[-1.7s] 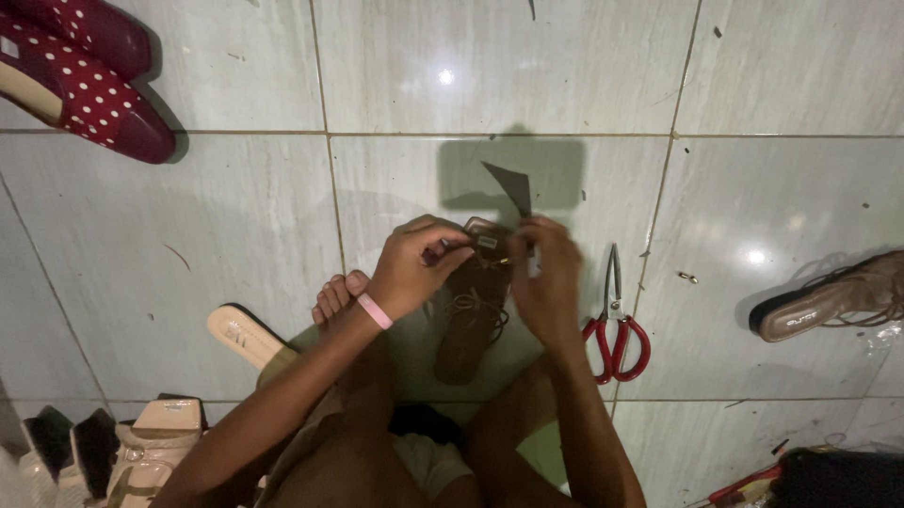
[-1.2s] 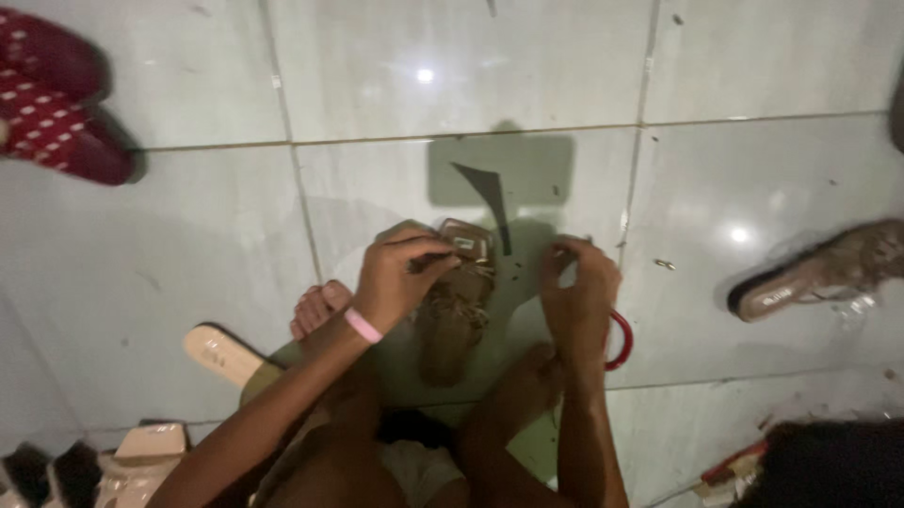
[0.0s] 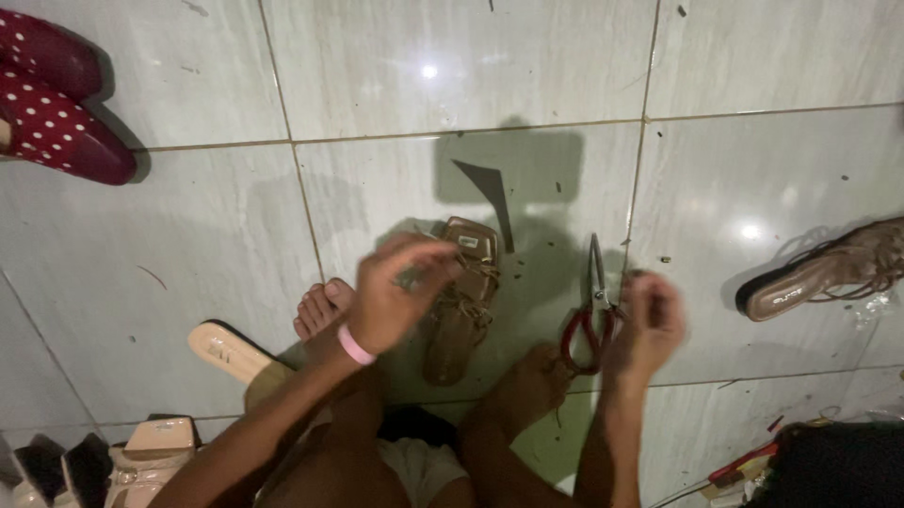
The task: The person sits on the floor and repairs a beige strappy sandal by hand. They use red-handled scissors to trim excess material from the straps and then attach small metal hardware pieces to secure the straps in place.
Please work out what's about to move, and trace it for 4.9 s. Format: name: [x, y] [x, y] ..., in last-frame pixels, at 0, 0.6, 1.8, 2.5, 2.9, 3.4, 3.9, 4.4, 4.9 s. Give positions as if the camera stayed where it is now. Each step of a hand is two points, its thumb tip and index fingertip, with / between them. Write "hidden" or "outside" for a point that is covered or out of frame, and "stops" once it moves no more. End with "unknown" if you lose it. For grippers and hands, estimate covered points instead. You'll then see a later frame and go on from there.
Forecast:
small metal strap end cap: [634, 274] [476, 295] [435, 250] [442, 252] hidden hidden hidden hidden [444, 259]
left hand: [457, 268]/[457, 248] [463, 312]/[468, 304] [443, 257]/[440, 250] [438, 258]/[437, 251] [431, 265]/[433, 256] [420, 263]/[431, 259] [426, 267]/[429, 263] [430, 269]/[438, 263] [435, 267]/[438, 262]
right hand: [638, 276]/[641, 276] [488, 304]/[477, 306] [452, 266]/[457, 256] [449, 266]/[454, 258] [447, 270]/[453, 258] [446, 271]/[452, 261] [449, 275]/[454, 265] [451, 278]/[453, 271] [450, 279]/[452, 273]

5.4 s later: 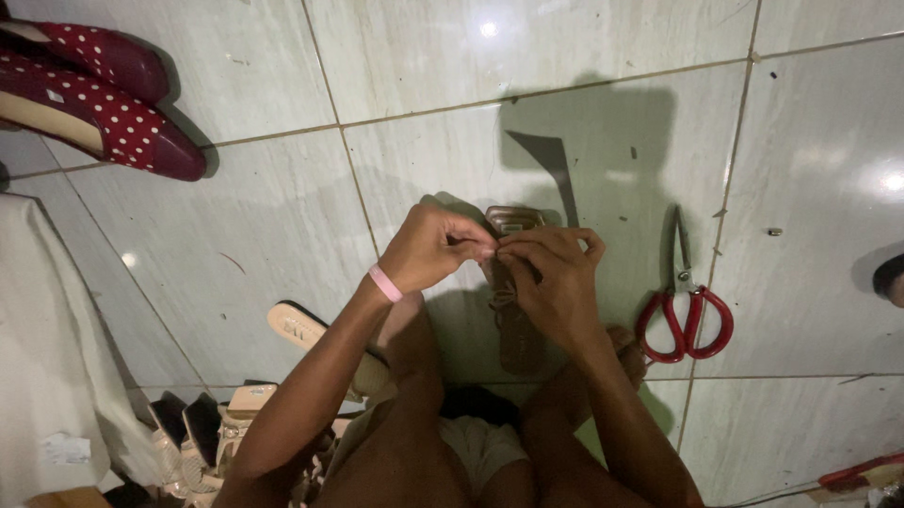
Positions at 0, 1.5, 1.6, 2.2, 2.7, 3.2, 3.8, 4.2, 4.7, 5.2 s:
beige-brown strappy sandal: [517, 294] [521, 295] [521, 295] [522, 298] [525, 300] [532, 306] stops
small metal strap end cap: [497, 246] hidden hidden hidden hidden [511, 279] [510, 279] [509, 278] hidden hidden
left hand: [490, 248]/[494, 245] [488, 258]/[493, 258] [486, 260]/[491, 258] [475, 261]/[489, 262] [493, 256]/[502, 252] [504, 278]/[509, 274] [502, 279]/[504, 279] [504, 278]/[506, 278] [498, 273]/[507, 267] [500, 278]/[504, 271]
right hand: [508, 258]/[506, 252] [509, 265]/[506, 261] [507, 264]/[504, 262] [515, 267]/[508, 265] [513, 267]/[519, 253] [519, 291]/[521, 272] [518, 288]/[520, 276] stops

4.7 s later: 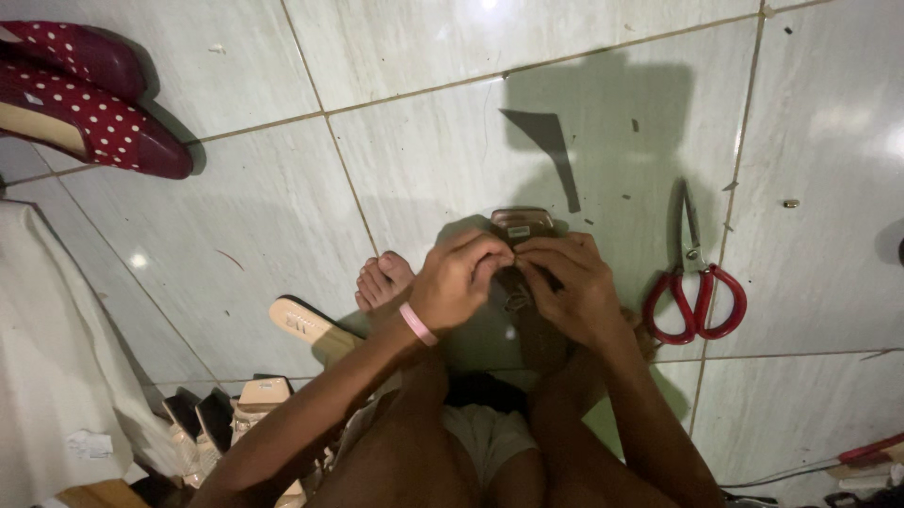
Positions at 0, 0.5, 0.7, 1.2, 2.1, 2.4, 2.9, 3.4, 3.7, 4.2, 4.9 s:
left hand: [498, 258]/[508, 252] [501, 263]/[505, 256] [498, 261]/[503, 258] [496, 267]/[501, 265] [495, 269]/[501, 269] [489, 267]/[498, 264] [488, 267]/[489, 266] [493, 261]/[492, 258] [494, 262]/[495, 257] [495, 262]/[495, 249] [499, 260]/[503, 245]
right hand: [523, 266]/[524, 254] [517, 267]/[520, 256] [516, 269]/[519, 258] [511, 273]/[513, 260] stops

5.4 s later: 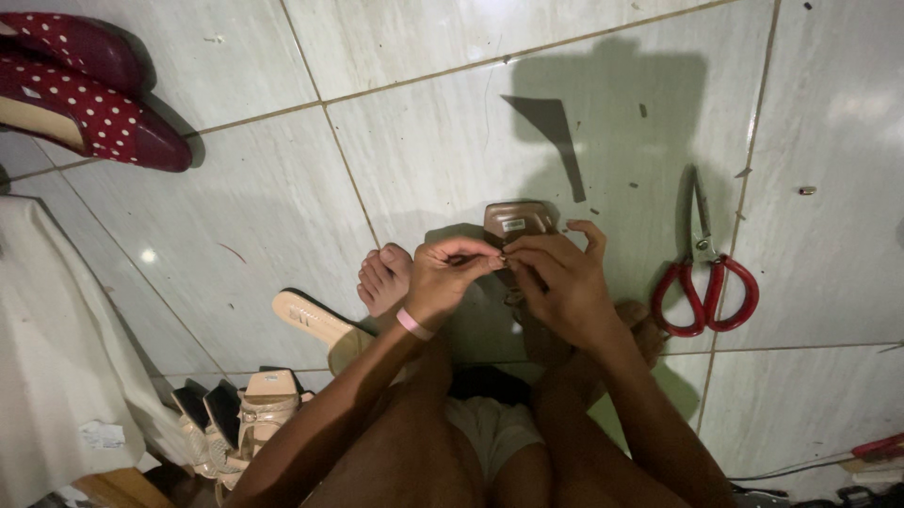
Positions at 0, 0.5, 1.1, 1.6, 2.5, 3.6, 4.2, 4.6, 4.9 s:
right hand: [515, 267]/[515, 260] [520, 266]/[516, 260] [523, 266]/[525, 244] [524, 266]/[522, 254] stops

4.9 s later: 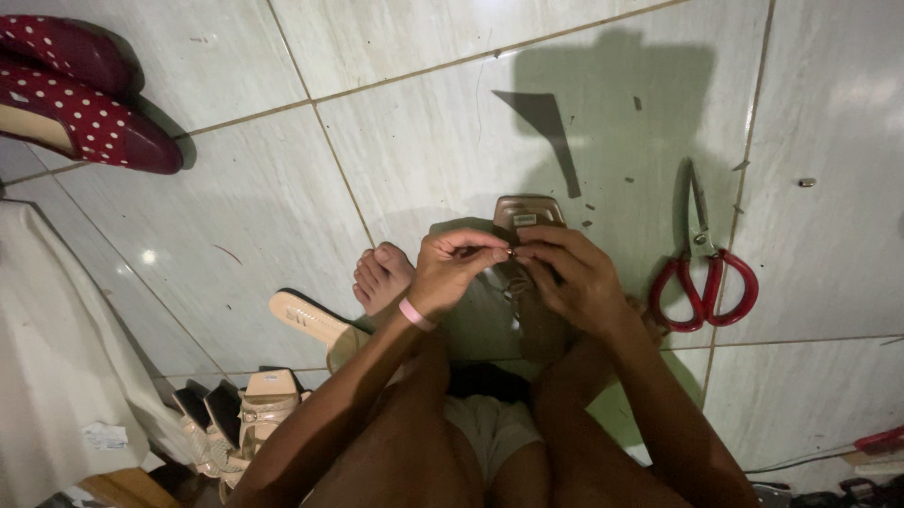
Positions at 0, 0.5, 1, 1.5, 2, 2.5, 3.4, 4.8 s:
small metal strap end cap: [510, 251] [510, 253] [513, 252] [513, 255] [516, 252] [524, 252] stops
right hand: [522, 262]/[525, 249] [524, 264]/[523, 251] [524, 258]/[528, 251] [526, 261]/[525, 251] [535, 254]/[531, 243] [535, 269]/[540, 249] stops

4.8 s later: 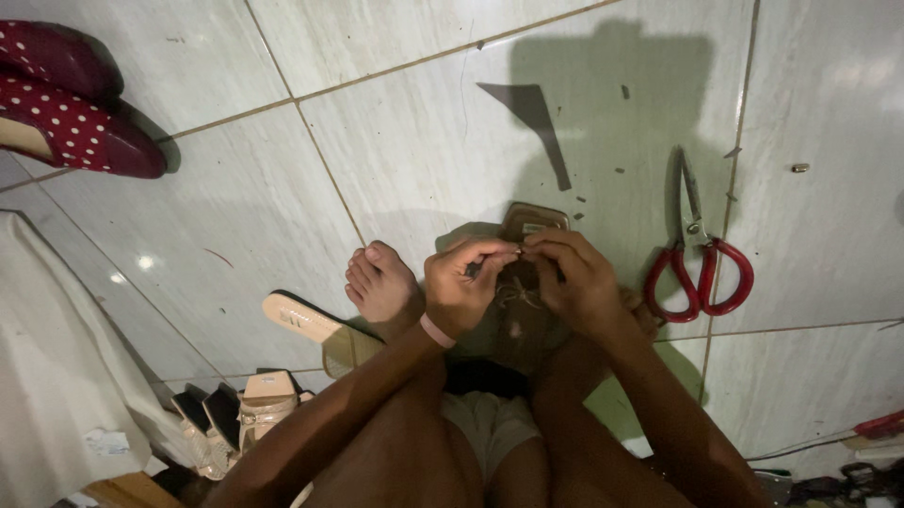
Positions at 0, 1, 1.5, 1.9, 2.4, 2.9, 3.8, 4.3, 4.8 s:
left hand: [503, 251]/[509, 243] [512, 258]/[517, 241] [516, 257]/[521, 251] [517, 251]/[518, 240] [515, 249]/[516, 246] [515, 237]/[518, 231] [497, 230]/[509, 221] [504, 235]/[510, 220] [494, 232]/[509, 220]
right hand: [532, 257]/[537, 247] [533, 264]/[536, 247] [534, 260]/[535, 256] [532, 263]/[541, 243] [533, 256]/[536, 248] [531, 246]/[535, 236] [531, 238]/[531, 230] stops

